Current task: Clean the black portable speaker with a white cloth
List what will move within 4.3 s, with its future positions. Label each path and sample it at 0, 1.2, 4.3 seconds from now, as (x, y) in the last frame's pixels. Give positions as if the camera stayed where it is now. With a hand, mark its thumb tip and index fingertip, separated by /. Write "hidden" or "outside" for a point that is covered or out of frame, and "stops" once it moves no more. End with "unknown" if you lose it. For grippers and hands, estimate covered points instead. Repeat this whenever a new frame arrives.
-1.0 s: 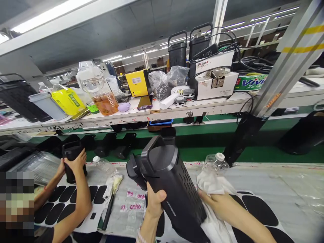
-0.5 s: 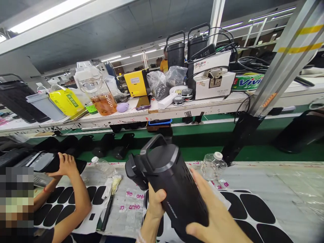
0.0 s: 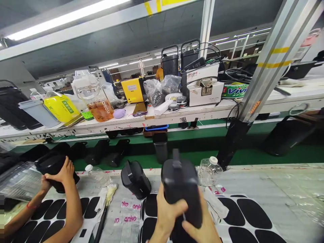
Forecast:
black portable speaker: (181, 189) (177, 140) (150, 149)
black portable speaker: (136, 179) (136, 179) (167, 178)
left hand: (178, 188)/(172, 180) (135, 227)/(136, 227) (122, 187)/(132, 178)
right hand: (185, 221)/(192, 183) (176, 143)/(178, 139) unknown

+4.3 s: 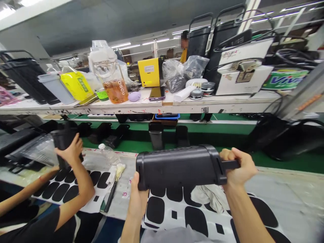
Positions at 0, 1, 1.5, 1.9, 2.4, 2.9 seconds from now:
black portable speaker: (181, 167) (181, 170) (170, 166) (173, 158) (169, 155) (173, 154)
white cloth: (210, 196) (210, 196) (204, 193) (207, 149) (186, 145) (264, 165)
left hand: (136, 169)/(145, 161) (135, 176)/(138, 164) (137, 179)/(140, 170) (141, 173)/(139, 161) (142, 170)/(144, 161) (136, 173)/(136, 161)

